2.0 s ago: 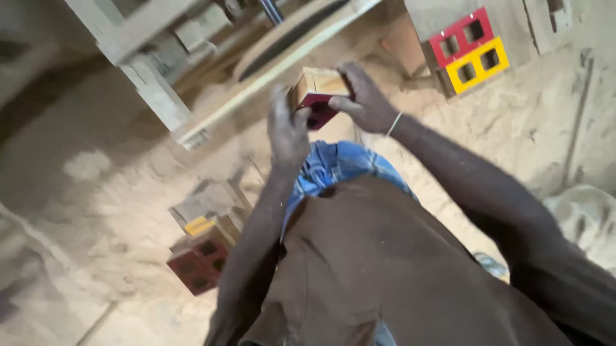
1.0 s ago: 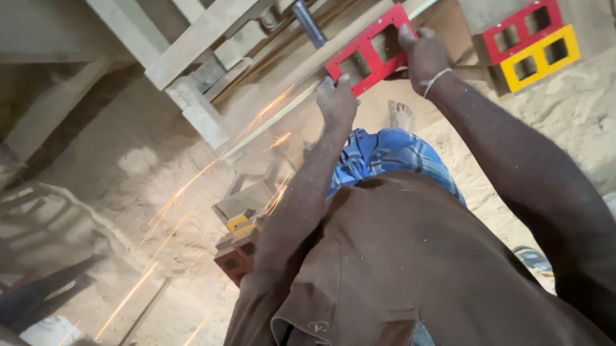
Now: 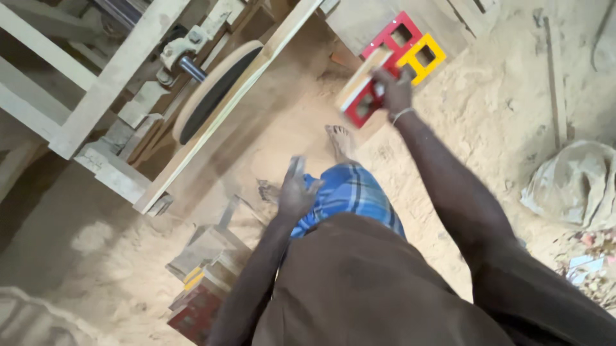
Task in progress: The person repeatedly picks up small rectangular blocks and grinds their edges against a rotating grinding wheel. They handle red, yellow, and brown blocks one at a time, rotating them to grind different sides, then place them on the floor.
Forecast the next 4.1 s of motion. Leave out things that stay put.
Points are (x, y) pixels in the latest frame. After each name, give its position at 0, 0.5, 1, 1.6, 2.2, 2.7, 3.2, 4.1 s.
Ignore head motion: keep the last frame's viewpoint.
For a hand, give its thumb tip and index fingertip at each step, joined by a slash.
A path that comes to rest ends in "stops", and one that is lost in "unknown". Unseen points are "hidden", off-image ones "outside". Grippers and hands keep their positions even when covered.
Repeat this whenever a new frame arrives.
red-faced wooden block with two holes: (367, 88) hidden hidden (373, 61) stops
brown-faced wooden block with two holes: (204, 304) (204, 304) (190, 312) (236, 191) (236, 145) (245, 132) (234, 158) (258, 104)
left hand: (314, 181)/(295, 159) (280, 267)/(262, 262) (216, 295)/(185, 309) (233, 198)/(213, 187) (214, 137)/(219, 137) (222, 130)/(230, 133) (219, 174)/(217, 168) (247, 124)/(247, 124)

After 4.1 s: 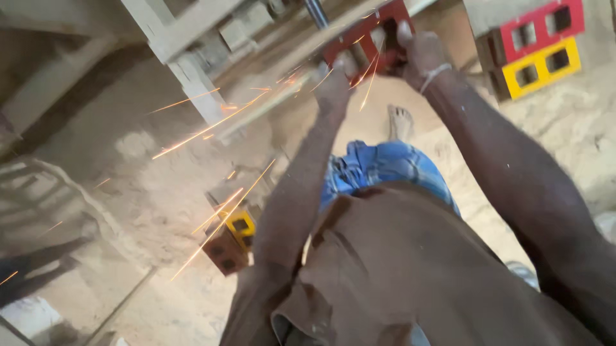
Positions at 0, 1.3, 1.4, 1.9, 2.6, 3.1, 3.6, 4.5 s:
brown-faced wooden block with two holes: (369, 44) (349, 56) (358, 72) (298, 79) (370, 39) (342, 67) (330, 27) (535, 58)
left hand: (341, 67)/(338, 67) (340, 52)/(336, 54) (343, 70)/(332, 56) (273, 92)/(277, 89) (342, 51)/(340, 54) (319, 97)/(291, 78) (308, 65)/(309, 56) (322, 178)/(315, 176)
right hand: (401, 28)/(391, 43) (365, 34)/(369, 48) (368, 52)/(374, 36) (328, 62)/(329, 70) (403, 24)/(389, 34) (373, 57)/(367, 45) (363, 21)/(361, 18) (549, 52)/(557, 65)

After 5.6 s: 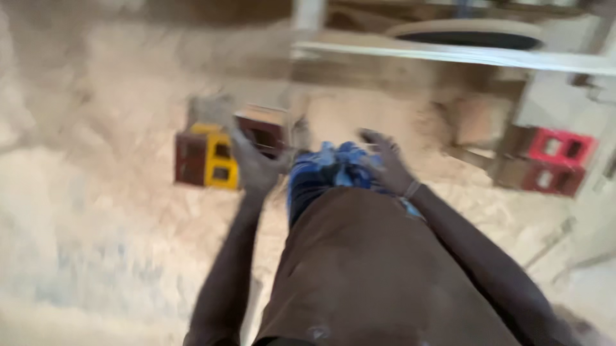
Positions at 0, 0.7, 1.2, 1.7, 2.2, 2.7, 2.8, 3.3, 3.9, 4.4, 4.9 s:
brown-faced wooden block with two holes: (261, 132) (427, 38) (465, 25) (413, 29) (447, 32) (493, 42) (485, 29) (419, 31) (481, 39) (409, 15) outside
left hand: (289, 145)/(251, 125) (408, 28)/(402, 32) (437, 27)/(431, 23) (365, 43)/(361, 40) (398, 45)/(393, 43) (442, 48)/(442, 18) (431, 50)/(433, 20) (394, 28)/(387, 33) (430, 51)/(428, 37) (347, 35)/(346, 38) (419, 22)/(412, 29)
right hand: (370, 158)/(370, 136) (448, 22)/(427, 44) (481, 17)/(460, 26) (443, 30)/(427, 37) (481, 30)/(462, 40) (481, 57)/(514, 32) (447, 71)/(470, 39) (426, 23)/(414, 37) (472, 45)/(472, 33) (423, 24)/(405, 31) (499, 13)/(477, 18)

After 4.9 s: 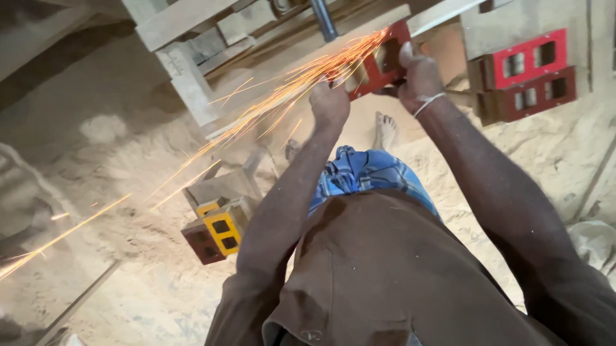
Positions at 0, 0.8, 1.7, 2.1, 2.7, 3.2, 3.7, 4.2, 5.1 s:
brown-faced wooden block with two holes: (370, 62) (330, 74) (535, 55) (517, 63) (490, 75) stops
yellow-faced wooden block with two holes: (223, 234) (223, 234) (223, 234) (223, 234) (200, 246) (189, 281) (263, 165) (276, 109) (270, 126)
left hand: (337, 78)/(336, 84) (300, 95)/(300, 90) (371, 173)/(355, 156) (263, 236)/(250, 238) (239, 232)/(207, 234) (240, 263)/(203, 274) (259, 152)/(261, 141) (272, 96)/(272, 96) (250, 130)/(221, 121)
right hand: (403, 43)/(387, 51) (359, 61)/(354, 62) (559, 17)/(556, 30) (419, 64)/(436, 42) (357, 170)/(358, 155) (313, 221)/(315, 198) (283, 138)/(281, 126) (292, 77)/(293, 86) (297, 112)/(302, 89)

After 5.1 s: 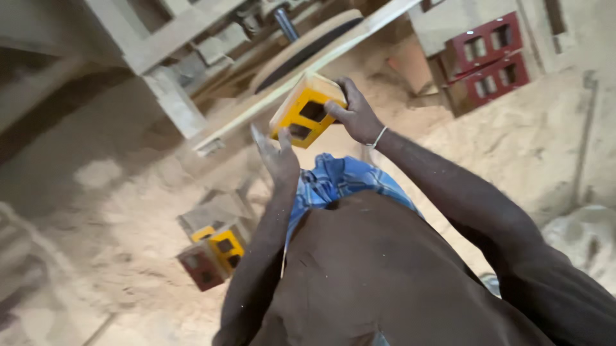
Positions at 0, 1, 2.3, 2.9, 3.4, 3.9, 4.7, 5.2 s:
yellow-faced wooden block with two holes: (307, 110) (359, 72) (333, 94) (319, 103) (322, 93) (376, 55) (427, 145) (392, 173)
left hand: (280, 130)/(252, 124) (335, 96)/(337, 100) (323, 83)/(323, 90) (295, 128)/(288, 117) (302, 115)/(301, 114) (350, 78)/(346, 84) (395, 154)/(391, 140) (358, 179)/(351, 165)
right hand: (326, 101)/(328, 84) (384, 62)/(377, 67) (347, 66)/(346, 79) (343, 88)/(341, 87) (350, 80)/(342, 89) (407, 39)/(389, 48) (440, 126)/(420, 122) (396, 176)/(415, 166)

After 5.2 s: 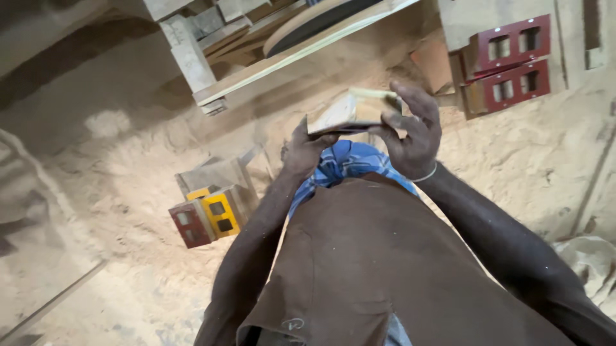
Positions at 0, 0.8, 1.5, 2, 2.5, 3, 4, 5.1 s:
yellow-faced wooden block with two holes: (352, 112) (344, 63) (342, 3) (500, 6) (539, 33) (578, 31) stops
brown-faced wooden block with two holes: (191, 225) (191, 225) (191, 225) (191, 225) (191, 225) (202, 179) (328, 8) (304, 1)
left hand: (334, 134)/(330, 118) (327, 98)/(299, 75) (310, 34)/(306, 30) (405, 93)/(399, 84) (260, 176)/(248, 173) (214, 181)/(175, 180) outside/(304, 3) (276, 16)/(267, 13)
right hand: (366, 126)/(387, 116) (380, 60)/(382, 40) outside outside outside (394, 124)/(397, 107) outside outside

